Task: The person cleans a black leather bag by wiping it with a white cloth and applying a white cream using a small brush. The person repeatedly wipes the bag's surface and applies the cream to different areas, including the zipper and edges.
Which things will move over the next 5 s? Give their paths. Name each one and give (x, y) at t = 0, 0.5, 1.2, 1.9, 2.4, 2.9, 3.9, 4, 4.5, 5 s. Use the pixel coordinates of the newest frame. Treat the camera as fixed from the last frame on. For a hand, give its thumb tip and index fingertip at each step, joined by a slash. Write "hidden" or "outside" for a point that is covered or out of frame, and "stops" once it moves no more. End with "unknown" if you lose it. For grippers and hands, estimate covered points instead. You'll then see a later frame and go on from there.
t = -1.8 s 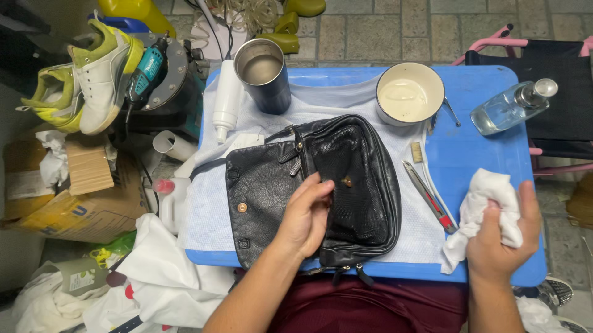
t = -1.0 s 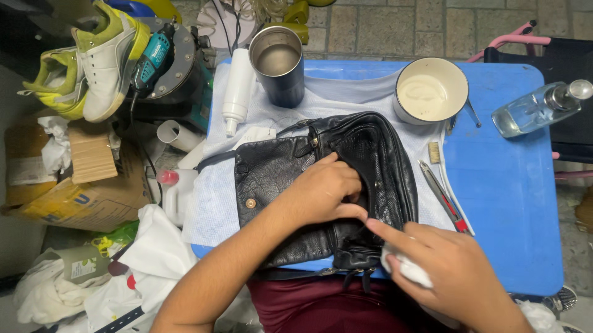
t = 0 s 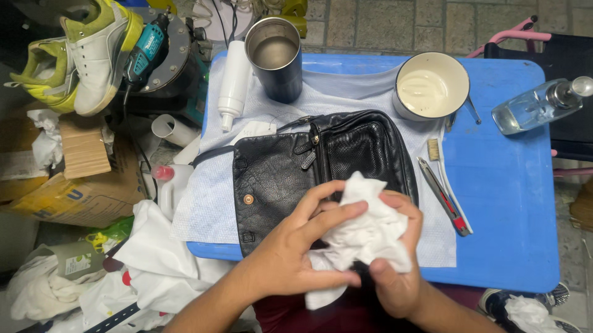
black leather bag: (322, 176) (325, 196) (325, 207) (324, 194) (320, 194) (321, 193) (316, 190) stops
small white wiping cloth: (361, 231) (298, 179) (308, 203) (348, 196) (341, 178) (341, 163) (312, 142) stops
left hand: (331, 242)/(340, 197) (286, 187)/(279, 168) (290, 206)/(295, 172) (332, 203)/(321, 174) (335, 172)/(321, 169) (349, 186)/(351, 159) (340, 194)/(355, 191) (353, 217)/(364, 214) (326, 203)/(320, 210) (395, 261)/(366, 224)
right hand: (378, 256)/(389, 194) (354, 232)/(328, 221) (360, 243)/(347, 233) (356, 245)/(348, 237) (347, 261)/(340, 240) (330, 267)/(320, 251) (401, 212)/(403, 168) (401, 209)/(404, 169) (408, 202)/(407, 174) (405, 204)/(405, 180)

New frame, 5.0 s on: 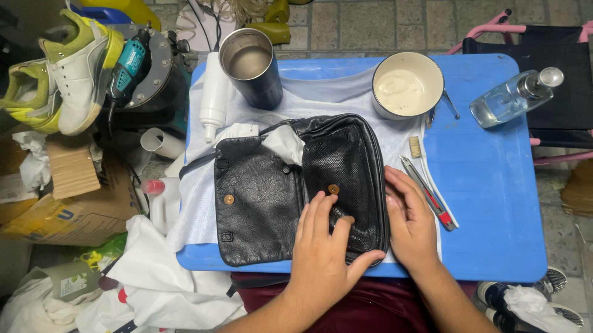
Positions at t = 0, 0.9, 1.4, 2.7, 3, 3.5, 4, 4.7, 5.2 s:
black leather bag: (302, 190) (299, 183) (299, 182) (305, 174) (306, 175) (305, 176) stops
white toothbrush: (430, 180) (430, 180) (430, 180) (429, 87) (433, 165) (377, 242) (361, 243) (359, 237) (345, 234)
left hand: (378, 254)/(349, 219) (320, 192)/(327, 197) (348, 205)/(343, 189) (357, 191)/(357, 183) (355, 194)/(360, 188) (364, 216)/(362, 198) (322, 226)/(337, 207) (315, 213)/(314, 202) (313, 209)/(309, 202)
right hand: (389, 198)/(388, 175) (336, 228)/(378, 167) (348, 227)/(378, 162) (442, 94)/(451, 94) (456, 192)/(457, 177) (391, 266)/(383, 240) (381, 266)/(374, 244) (376, 257)/(373, 241) (365, 254)/(361, 236)

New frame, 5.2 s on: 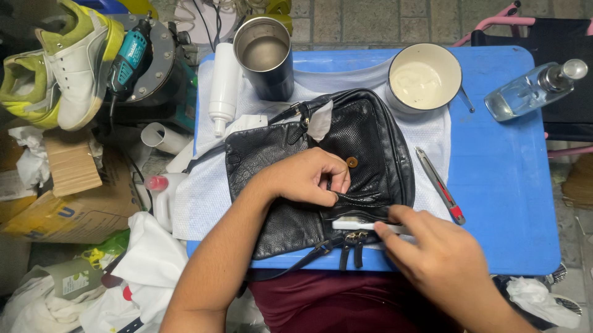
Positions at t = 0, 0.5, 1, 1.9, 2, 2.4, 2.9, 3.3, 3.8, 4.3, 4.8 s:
white toothbrush: (369, 226) (359, 237) (371, 235) (438, 222) (413, 230) (426, 218) (435, 187) (435, 155) (459, 83) (454, 68) (425, 150)
left hand: (332, 202)/(328, 194) (332, 200)/(325, 192) (334, 201)/(331, 191) (370, 193)/(367, 187) (370, 193)/(366, 187) (367, 195)/(365, 190) (365, 199)/(363, 195) (367, 202)/(361, 198) (371, 206)/(367, 195) (357, 162)/(395, 139) (354, 168)/(361, 148)
right hand: (388, 246)/(384, 228) (379, 253)/(367, 235) (389, 262)/(376, 236) (441, 243)/(445, 225) (424, 245)/(427, 229) (431, 229)/(434, 215) (450, 209)/(443, 191) (451, 173)/(442, 161) (477, 103)/(474, 92) (471, 86)/(468, 73) (445, 159)/(432, 148)

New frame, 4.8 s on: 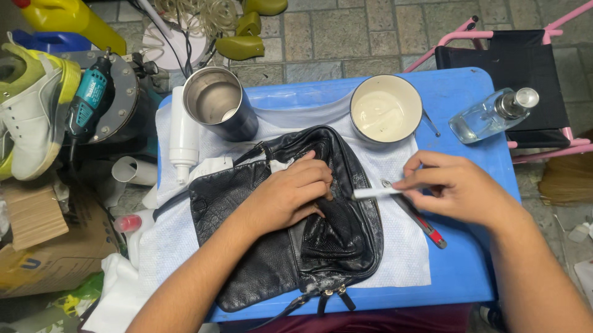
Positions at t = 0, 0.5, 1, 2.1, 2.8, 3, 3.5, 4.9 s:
white toothbrush: (389, 191) (400, 219) (389, 218) (347, 280) (337, 288) (400, 278) (415, 250) (382, 208)
left hand: (321, 215)/(325, 195) (314, 209)/(309, 199) (314, 211)/(310, 199) (326, 255)/(329, 243) (330, 257)/(335, 243) (329, 257)/(334, 246) (328, 280)/(333, 268) (307, 204)/(313, 195)
right hand: (411, 197)/(397, 186) (418, 225)/(404, 216) (406, 230)/(396, 219) (371, 300)/(359, 279) (360, 304)/(344, 287) (422, 291)/(412, 276) (425, 259)/(422, 243) (394, 219)/(388, 208)

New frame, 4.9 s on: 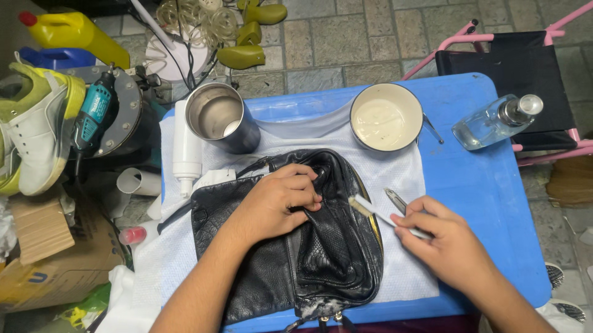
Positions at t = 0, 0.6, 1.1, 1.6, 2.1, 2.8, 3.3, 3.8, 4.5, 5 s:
black leather bag: (292, 239) (292, 238) (291, 241) (293, 239) (288, 239) (286, 237) (284, 237) (284, 236) (281, 252) (289, 245)
small white wiping cloth: (272, 186) (272, 186) (272, 186) (272, 186) (272, 186) (272, 186) (272, 186) (272, 186) (272, 186) (260, 203)
white toothbrush: (385, 218) (374, 198) (354, 175) (381, 210) (409, 273) (337, 322) (332, 325) (392, 314) (433, 245) (423, 236)
left hand: (308, 216)/(314, 207) (308, 217)/(315, 207) (309, 217)/(315, 207) (304, 218)/(312, 210) (305, 217)/(312, 207) (331, 283)/(325, 267) (323, 280)/(325, 263) (329, 287)/(328, 270) (292, 242)/(278, 223) (221, 212)/(229, 204)
right hand: (396, 229)/(391, 218) (389, 216)/(384, 202) (367, 188)/(366, 176) (397, 225)/(393, 210) (429, 287)/(421, 274) (369, 323)/(351, 304) (353, 321)/(346, 307) (421, 318)/(407, 299) (447, 245)/(453, 231) (429, 232)/(433, 213)

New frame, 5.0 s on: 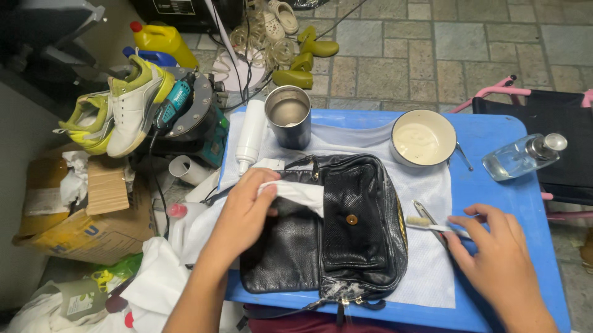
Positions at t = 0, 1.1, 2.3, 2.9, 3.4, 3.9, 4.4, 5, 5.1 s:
black leather bag: (322, 227) (326, 229) (324, 230) (320, 229) (320, 230) (313, 225) (312, 220) (314, 224) (316, 224)
small white wiping cloth: (296, 194) (381, 173) (376, 189) (387, 209) (436, 214) (392, 241) (387, 258) (349, 281) (344, 283)
white toothbrush: (445, 228) (513, 231) stops
left hand: (271, 188)/(276, 185) (372, 204)/(360, 173) (351, 220)/(355, 177) (341, 209)/(362, 179) (347, 217)/(354, 193) (375, 264)/(368, 257) (359, 244)/(353, 246) (364, 257)/(357, 249) (367, 259)/(355, 250)
right hand: (449, 237)/(454, 220) (384, 199)/(390, 163) (388, 210)/(380, 177) (398, 222)/(387, 194) (440, 217)/(437, 194) (399, 258)/(391, 243) (396, 277)/(385, 255) (347, 303)/(336, 281) (331, 319)/(316, 293)

